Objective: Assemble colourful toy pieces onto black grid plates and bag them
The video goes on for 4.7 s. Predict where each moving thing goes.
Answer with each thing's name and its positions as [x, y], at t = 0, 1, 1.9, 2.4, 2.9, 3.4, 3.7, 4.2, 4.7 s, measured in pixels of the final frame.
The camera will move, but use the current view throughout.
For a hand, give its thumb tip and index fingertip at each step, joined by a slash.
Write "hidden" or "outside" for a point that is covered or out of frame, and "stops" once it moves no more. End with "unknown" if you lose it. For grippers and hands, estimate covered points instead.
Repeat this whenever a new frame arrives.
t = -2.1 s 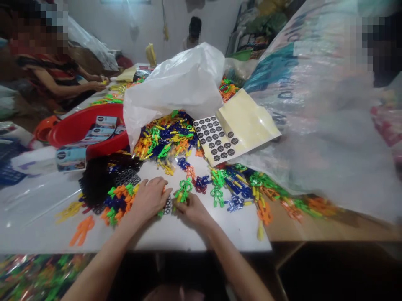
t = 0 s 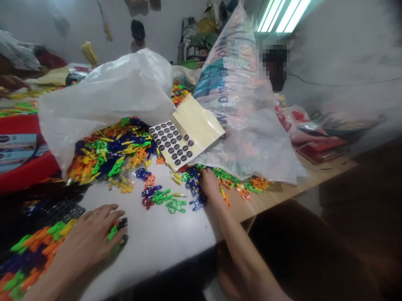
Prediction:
black grid plate with colourful toy figures: [53, 249] [53, 255] [51, 256] [50, 260] [54, 260] [54, 257] [49, 265] [43, 267] [40, 269]
dark blue toy figure: [195, 176] [135, 207] [127, 218] hidden hidden hidden hidden hidden hidden
dark blue toy figure: hidden hidden hidden hidden [196, 188] [147, 227] [151, 229] [148, 223] [130, 223]
left hand: [125, 226]/[124, 215] [122, 214]/[124, 200] [129, 214]/[120, 197] [125, 230]/[120, 239] [124, 232]/[123, 232] [119, 230]/[121, 234] [118, 230]/[120, 234] [117, 228]/[120, 225] [114, 230]/[120, 211]
right hand: [202, 178]/[200, 176] [127, 226]/[125, 217] [130, 233]/[127, 227] [126, 248]/[127, 243] [203, 182]/[202, 183] [161, 232]/[159, 236] [137, 245]/[137, 241] [160, 232]/[157, 226] [127, 235]/[125, 233]

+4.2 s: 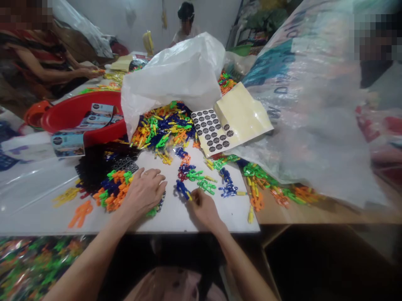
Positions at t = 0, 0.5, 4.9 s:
black grid plate with colourful toy figures: [122, 191] [121, 187] [65, 232]
dark blue toy figure: [182, 191] [169, 186] hidden
left hand: [164, 183]/[165, 183] [162, 185]/[166, 173] unknown
right hand: [191, 200]/[189, 196] [166, 193]/[165, 192] [82, 176]/[98, 168]

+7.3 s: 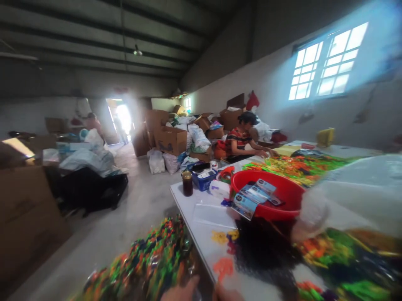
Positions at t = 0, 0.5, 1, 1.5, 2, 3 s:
clear plastic bag: hidden hidden [220, 232] [342, 246] [341, 255] [332, 268]

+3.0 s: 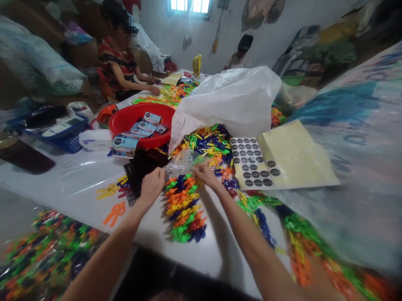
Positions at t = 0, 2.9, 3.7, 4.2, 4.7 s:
clear plastic bag: [182, 164] [180, 183] stops
sheet of round black stickers: [280, 159] [282, 156] [295, 170] [308, 180] [287, 148]
left hand: [164, 167]/[164, 175] [243, 158]/[240, 160] [249, 154]/[247, 155] unknown
right hand: [193, 165]/[194, 171] [264, 164]/[254, 159] [263, 157]/[257, 160] [268, 157]/[261, 155] [285, 194]/[279, 192]

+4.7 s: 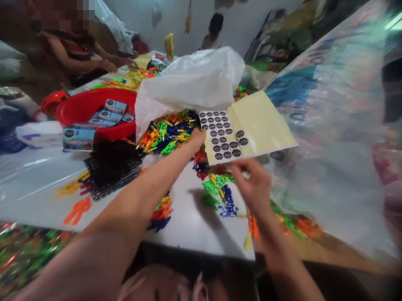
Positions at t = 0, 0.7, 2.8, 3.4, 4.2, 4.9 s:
black grid plate with colourful toy figures: [160, 213] [153, 202] [157, 189] [159, 187] stops
clear plastic bag: [160, 209] [150, 200] [157, 184] [159, 182] [156, 181] [155, 181]
sheet of round black stickers: [245, 130] [235, 149] stops
left hand: [210, 129]/[208, 128] [147, 245]/[128, 216] unknown
right hand: [231, 169]/[228, 168] [161, 240]/[159, 238] [172, 225]/[171, 218] [168, 220]/[167, 215] [164, 213]/[165, 211] [168, 216]/[168, 218]

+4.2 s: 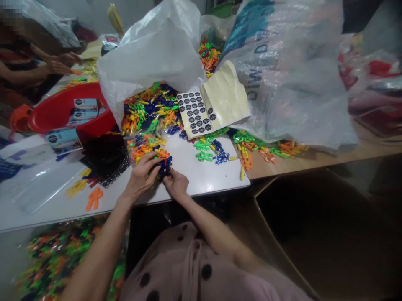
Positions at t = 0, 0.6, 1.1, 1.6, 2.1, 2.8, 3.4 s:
black grid plate with colourful toy figures: [150, 155] [152, 155] [151, 154] [149, 152] [152, 153] [147, 155] [141, 173]
clear plastic bag: [148, 150] [148, 152] [147, 151] [146, 151] [148, 150] [144, 150] [140, 170]
left hand: [160, 167]/[164, 160] [164, 166]/[166, 164] [166, 167]/[168, 166] [167, 167]/[168, 167] [165, 167]/[166, 166] [168, 166]/[164, 152] [120, 180]/[118, 172]
right hand: [166, 176]/[167, 175] [170, 177]/[171, 179] [170, 178]/[172, 180] [168, 180]/[172, 183] [168, 177]/[172, 180] [175, 173]/[173, 170] [167, 166]/[164, 159]

